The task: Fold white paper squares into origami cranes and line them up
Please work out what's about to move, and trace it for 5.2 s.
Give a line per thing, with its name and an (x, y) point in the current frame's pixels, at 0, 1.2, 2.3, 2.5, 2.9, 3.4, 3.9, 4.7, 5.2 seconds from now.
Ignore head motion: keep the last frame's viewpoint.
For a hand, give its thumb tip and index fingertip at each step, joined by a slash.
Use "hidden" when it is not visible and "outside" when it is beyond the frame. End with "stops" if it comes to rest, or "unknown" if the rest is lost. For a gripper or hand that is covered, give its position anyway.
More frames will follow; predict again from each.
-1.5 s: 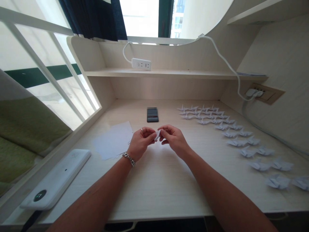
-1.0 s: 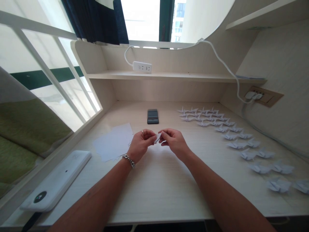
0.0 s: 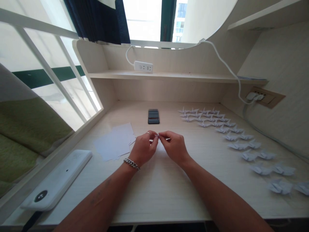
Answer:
white origami crane: (158, 136) (159, 139) (161, 133) (161, 134) (161, 136) (158, 132) (161, 132) (159, 131) (162, 131)
left hand: (158, 137)/(158, 136) (160, 136)/(158, 144) (158, 131)/(158, 137) (158, 131)/(158, 138) (159, 133)/(158, 138) (156, 130)/(155, 136) (155, 129)/(152, 135) (156, 130)/(153, 137) (159, 133)/(157, 138)
right hand: (160, 137)/(157, 135) (160, 137)/(163, 143) (165, 130)/(167, 137) (165, 130)/(167, 138) (164, 133)/(166, 138) (171, 126)/(172, 135) (165, 130)/(168, 134) (164, 130)/(167, 133) (166, 131)/(165, 133)

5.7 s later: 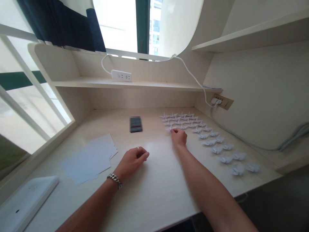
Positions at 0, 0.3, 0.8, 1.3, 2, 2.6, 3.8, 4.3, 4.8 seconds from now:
left hand: (150, 153)/(147, 159) (149, 153)/(148, 159) (150, 153)/(147, 158) (150, 153)/(147, 159) (150, 153)/(147, 159) (149, 153)/(147, 159) (150, 153)/(148, 158) (125, 146)/(124, 148) (88, 167)/(81, 162)
right hand: (173, 130)/(172, 130) (173, 128)/(172, 129) (173, 129)/(172, 130) (172, 129)/(172, 130) (172, 130)/(173, 131) (171, 130)/(172, 129) (173, 131)/(174, 129) (154, 147)/(155, 148) (148, 154)/(149, 155)

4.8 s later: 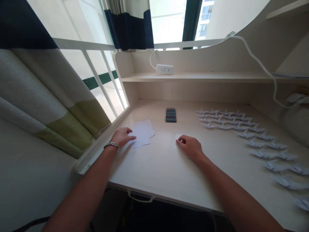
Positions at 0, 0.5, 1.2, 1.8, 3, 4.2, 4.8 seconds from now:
white paper square: (138, 137) (140, 136) (141, 136) (176, 140) (181, 142) (177, 138) (175, 138)
left hand: (136, 137)/(132, 132) (137, 141)/(135, 132) (139, 137)/(137, 133) (164, 137)/(162, 135) (170, 154)/(174, 156) (169, 143)/(165, 140) (169, 143)/(165, 141)
right hand: (178, 140)/(179, 142) (178, 141)/(178, 143) (179, 141)/(179, 144) (180, 138)/(181, 141) (184, 142)/(183, 140) (183, 145)/(185, 144) (183, 144)/(188, 146)

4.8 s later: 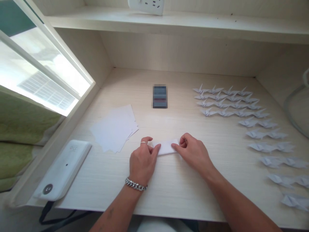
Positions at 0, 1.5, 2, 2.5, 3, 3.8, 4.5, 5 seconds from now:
left hand: (157, 145)/(152, 140) (157, 145)/(153, 144) (157, 145)/(153, 144) (157, 145)/(153, 145) (158, 145)/(156, 146) (158, 145)/(156, 145) (160, 166)/(165, 151) (164, 169)/(167, 158)
right hand: (175, 144)/(181, 146) (176, 143)/(181, 146) (176, 143)/(181, 146) (176, 143)/(181, 146) (176, 143)/(181, 145) (167, 159)/(161, 150) (165, 164)/(163, 151) (167, 169)/(163, 154)

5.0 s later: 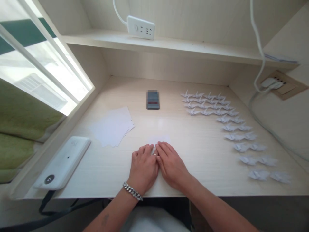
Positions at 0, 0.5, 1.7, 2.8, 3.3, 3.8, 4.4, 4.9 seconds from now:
white paper square: (156, 143) (152, 148) (162, 143) (156, 140) (156, 140) (164, 136) (157, 141) (155, 140)
left hand: (157, 157)/(160, 150) (149, 163)/(150, 151) (158, 150)/(158, 151) (152, 133)/(152, 135) (154, 135)/(153, 136) (146, 132)/(145, 135) (152, 135)/(152, 139) (150, 134)/(150, 138)
right hand: (160, 157)/(156, 145) (154, 161)/(153, 148) (164, 147)/(162, 147) (162, 135)/(160, 137) (157, 134)/(156, 135) (165, 129)/(164, 132) (160, 137)/(158, 139) (158, 136)/(157, 138)

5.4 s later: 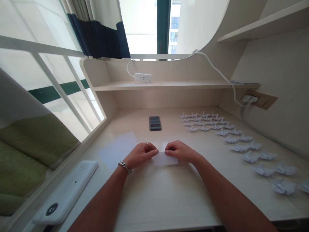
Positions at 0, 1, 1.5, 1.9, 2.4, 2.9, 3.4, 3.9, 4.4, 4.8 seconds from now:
white paper square: (164, 158) (159, 146) (159, 146) (158, 143) (159, 146) (158, 145) (160, 148) (158, 151) (155, 154) (156, 154)
left hand: (157, 151)/(156, 154) (153, 144)/(152, 146) (155, 144)/(153, 143) (155, 143)/(152, 143) (156, 145)/(157, 146) (153, 142)/(154, 145) (162, 147)/(161, 146) (159, 145)/(159, 144) (158, 148)/(159, 147) (157, 146)/(158, 145)
right hand: (166, 153)/(166, 155) (166, 144)/(168, 146) (166, 143)/(167, 146) (166, 142)/(165, 143) (161, 149)/(163, 145) (162, 150)/(164, 148) (164, 142)/(166, 143) (163, 146)/(166, 147) (163, 148)/(164, 148) (164, 150)/(166, 151)

